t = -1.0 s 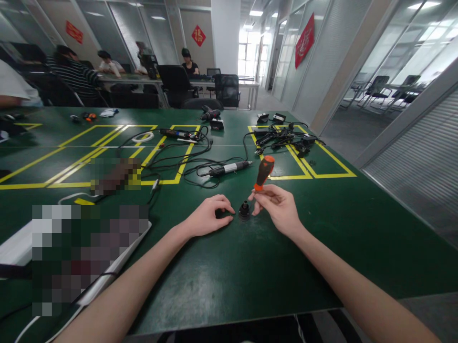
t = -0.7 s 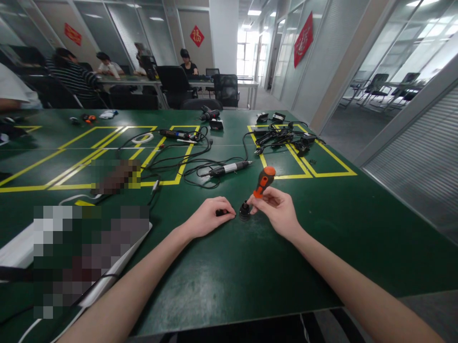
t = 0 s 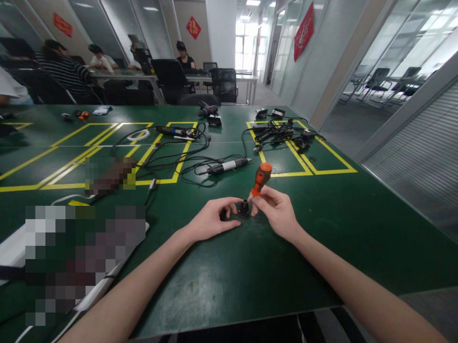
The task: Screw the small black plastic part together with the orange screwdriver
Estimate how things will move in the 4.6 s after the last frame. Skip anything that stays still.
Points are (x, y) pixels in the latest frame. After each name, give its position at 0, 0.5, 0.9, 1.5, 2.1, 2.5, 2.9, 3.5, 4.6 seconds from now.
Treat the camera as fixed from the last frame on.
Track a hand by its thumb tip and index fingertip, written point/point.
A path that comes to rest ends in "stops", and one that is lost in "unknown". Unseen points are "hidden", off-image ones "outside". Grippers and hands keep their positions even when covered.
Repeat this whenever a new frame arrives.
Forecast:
orange and black screwdriver: (258, 185) (259, 184) (259, 187) (257, 184) (253, 185) (263, 199) (261, 189) stops
left hand: (241, 224)/(244, 204) (245, 225)/(243, 208) (244, 218)/(242, 211) (243, 220)/(244, 208) (237, 226)/(245, 208) (243, 224)/(243, 208) (240, 220)/(242, 211) (240, 224)/(237, 219) (229, 226)/(238, 219)
right hand: (252, 198)/(251, 201) (251, 199)/(253, 202) (251, 200)/(254, 200) (251, 198)/(252, 201) (254, 197)/(249, 196) (247, 208)/(252, 202) (248, 201)/(252, 199) (249, 206)/(250, 202) (254, 200)/(250, 202)

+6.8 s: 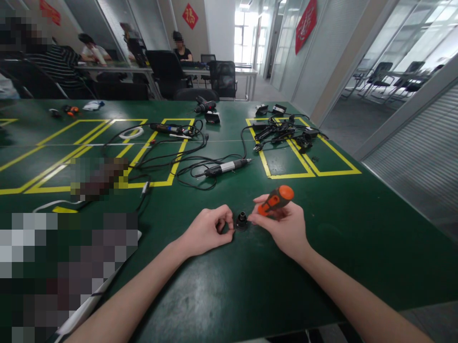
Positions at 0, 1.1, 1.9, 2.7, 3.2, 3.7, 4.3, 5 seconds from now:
orange and black screwdriver: (268, 206) (267, 201) (264, 192) (265, 194) (261, 193) (265, 197) (265, 193) (263, 198)
left hand: (229, 232)/(231, 228) (229, 235)/(233, 229) (236, 238)/(232, 234) (233, 233)/(234, 236) (233, 232)/(232, 235) (233, 231)/(232, 235) (230, 232)/(231, 236) (235, 234)/(236, 223)
right hand: (247, 217)/(252, 207) (249, 213)/(251, 217) (254, 207)/(248, 203) (255, 206)/(246, 207) (254, 208)/(246, 208) (254, 209)/(248, 211) (254, 208)/(249, 203) (252, 212)/(250, 207)

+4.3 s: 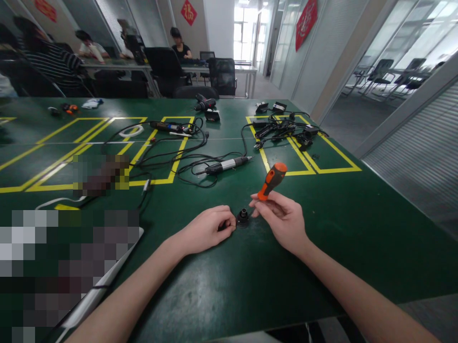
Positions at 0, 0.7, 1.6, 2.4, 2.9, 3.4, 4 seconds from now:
left hand: (231, 228)/(232, 232) (236, 230)/(237, 220) (243, 227)/(243, 217) (243, 228)/(241, 219) stops
right hand: (255, 205)/(250, 199) (253, 208)/(250, 204) (257, 202)/(252, 200) (253, 207)/(253, 209) (252, 206)/(253, 207) (250, 209)/(254, 206) (253, 207)/(254, 203)

